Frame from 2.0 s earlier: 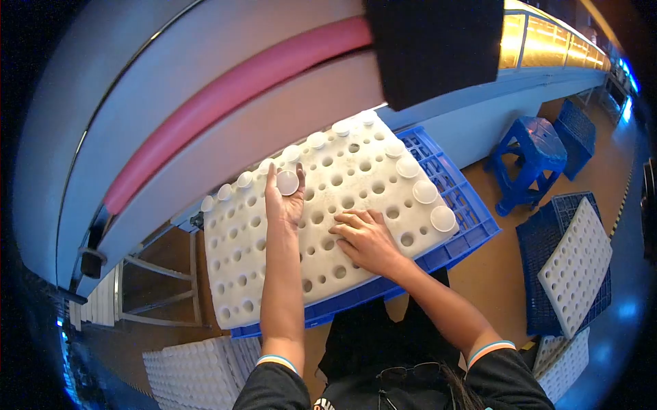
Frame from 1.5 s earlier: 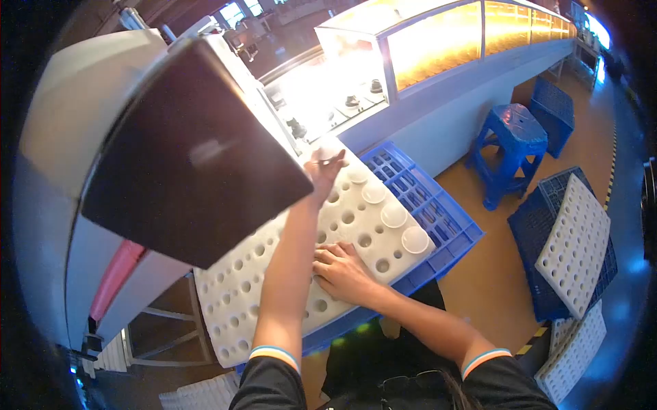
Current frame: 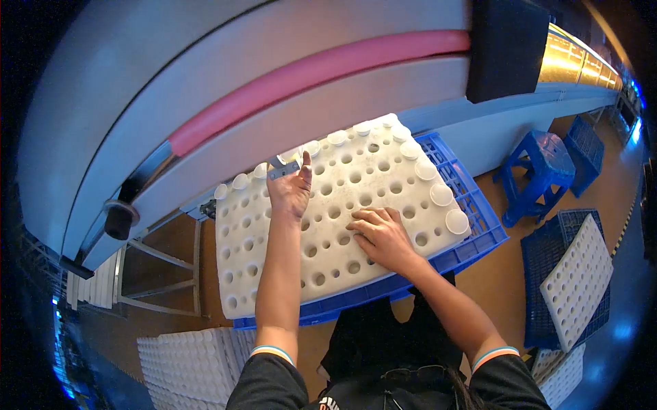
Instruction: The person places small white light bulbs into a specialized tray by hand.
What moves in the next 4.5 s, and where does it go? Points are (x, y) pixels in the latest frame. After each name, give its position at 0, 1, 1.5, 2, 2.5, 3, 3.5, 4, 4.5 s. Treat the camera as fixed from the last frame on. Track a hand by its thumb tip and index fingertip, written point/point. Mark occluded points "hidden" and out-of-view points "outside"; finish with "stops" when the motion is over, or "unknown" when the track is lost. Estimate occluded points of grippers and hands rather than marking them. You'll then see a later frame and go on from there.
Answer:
small white light bulb: hidden hidden hidden hidden (308, 176) (211, 235) (222, 230) stops
left hand: (272, 154)/(288, 149) (212, 202)/(217, 201) (215, 214)/(215, 209) (268, 181)/(287, 170) (298, 164)/(309, 159) (202, 231)/(208, 225) (215, 230)/(204, 223) (259, 202)/(270, 195) (291, 153)/(308, 152)

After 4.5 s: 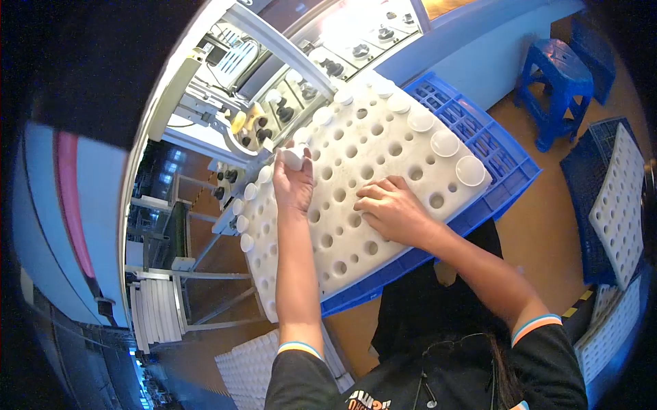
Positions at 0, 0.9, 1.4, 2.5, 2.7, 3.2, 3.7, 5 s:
small white light bulb: (294, 159) (252, 260) stops
small white light bulb: hidden hidden hidden (288, 228) (263, 289) (259, 283) stops
left hand: (276, 153)/(292, 145) (251, 260)/(246, 256) (253, 241)/(257, 231) (273, 233)/(282, 223) (254, 293)/(256, 285) (256, 285)/(246, 278) (278, 230)/(288, 217) (248, 318)/(252, 309)

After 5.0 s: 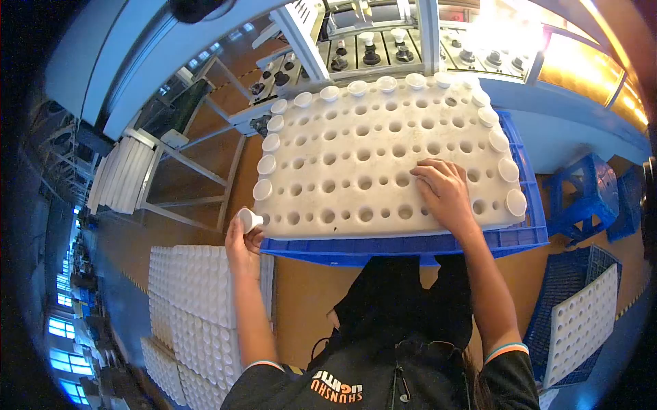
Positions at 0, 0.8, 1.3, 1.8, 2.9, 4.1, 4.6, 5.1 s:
small white light bulb: hidden hidden (366, 62) (352, 147) hidden (289, 217) stops
small white light bulb: hidden hidden hidden hidden hidden (390, 95) (407, 102) (318, 186)
left hand: (237, 218)/(244, 211) (326, 161)/(337, 154) (341, 63)/(365, 63) (342, 133)/(350, 130) (312, 183)/(315, 170) (343, 92)/(365, 98) (418, 116)/(411, 96) (322, 194)/(325, 165)

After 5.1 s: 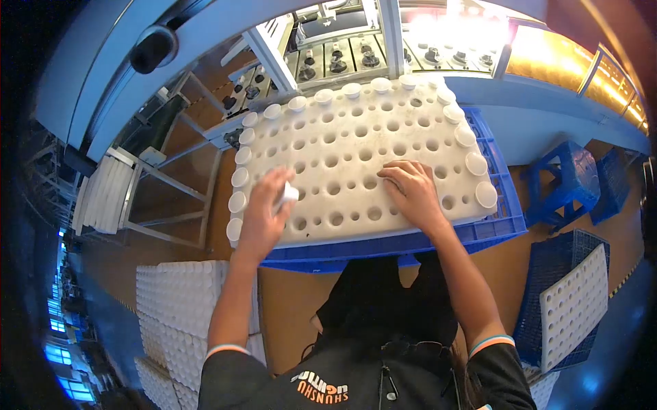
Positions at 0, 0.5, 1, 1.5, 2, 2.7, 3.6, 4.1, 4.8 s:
small white light bulb: (286, 195) (290, 201) (294, 209) (299, 218) stops
small white light bulb: hidden hidden (344, 99) (314, 192) (330, 213) stops
left hand: (291, 202)/(291, 174) (298, 167)/(296, 143) (324, 94)/(338, 95) (315, 201)/(316, 168) (341, 224)/(342, 187) (300, 107)/(322, 106) (323, 118)/(332, 116) (323, 118)/(334, 114) (311, 116)/(328, 113)
right hand: (388, 183)/(385, 175) (388, 184)/(385, 176) (389, 185)/(386, 177) (389, 183)/(386, 175) (390, 184)/(387, 176) (389, 185)/(385, 177) (398, 171)/(393, 159) (448, 126)/(458, 107) (441, 129)/(455, 113)

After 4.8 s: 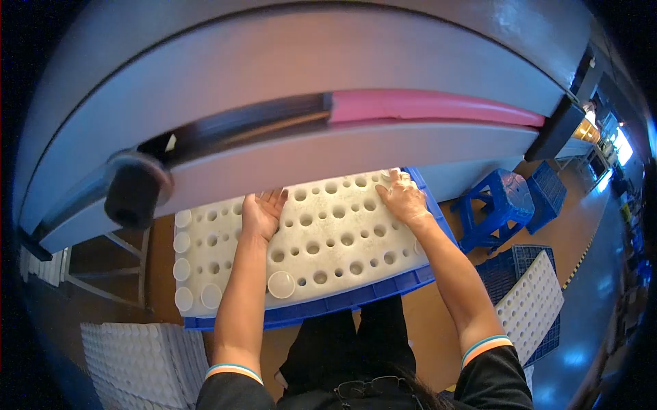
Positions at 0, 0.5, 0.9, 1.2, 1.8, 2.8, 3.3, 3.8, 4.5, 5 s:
small white light bulb: hidden (286, 179) (283, 179) (321, 250) (320, 274) stops
small white light bulb: hidden hidden hidden hidden hidden (275, 167) (354, 255) (353, 264) (358, 264) (358, 264)
small white light bulb: hidden hidden hidden hidden hidden hidden hidden hidden (276, 120) (281, 168)
left hand: (253, 180)/(268, 175) (243, 169)/(275, 163) (276, 173)/(287, 172) (330, 244)/(343, 235) (228, 211)/(266, 199) (251, 162)/(277, 154) (372, 260)/(376, 243) (367, 265)/(369, 260) (265, 169)/(279, 167) (269, 154)/(280, 152)

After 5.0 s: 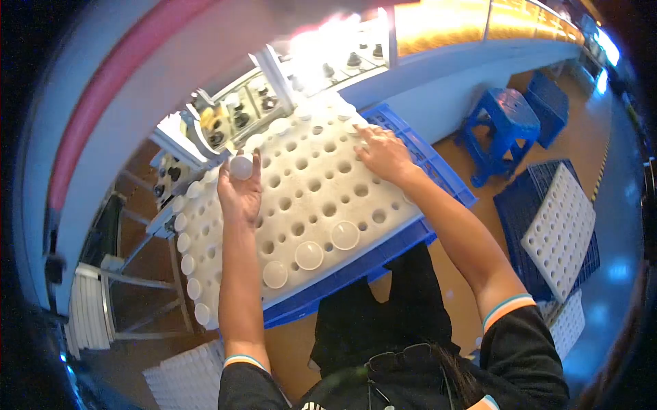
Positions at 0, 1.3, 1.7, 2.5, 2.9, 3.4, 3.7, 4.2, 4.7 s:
small white light bulb: (241, 166) (369, 219) stops
small white light bulb: hidden hidden (221, 132) (202, 216) (208, 273) stops
left hand: (223, 159)/(237, 152) (339, 195)/(335, 170) (220, 179)/(238, 166) (189, 214)/(201, 203) (208, 267)/(210, 264) (210, 252)/(203, 238) (217, 204)/(222, 194) (203, 162)/(220, 150) (184, 193)/(195, 190)

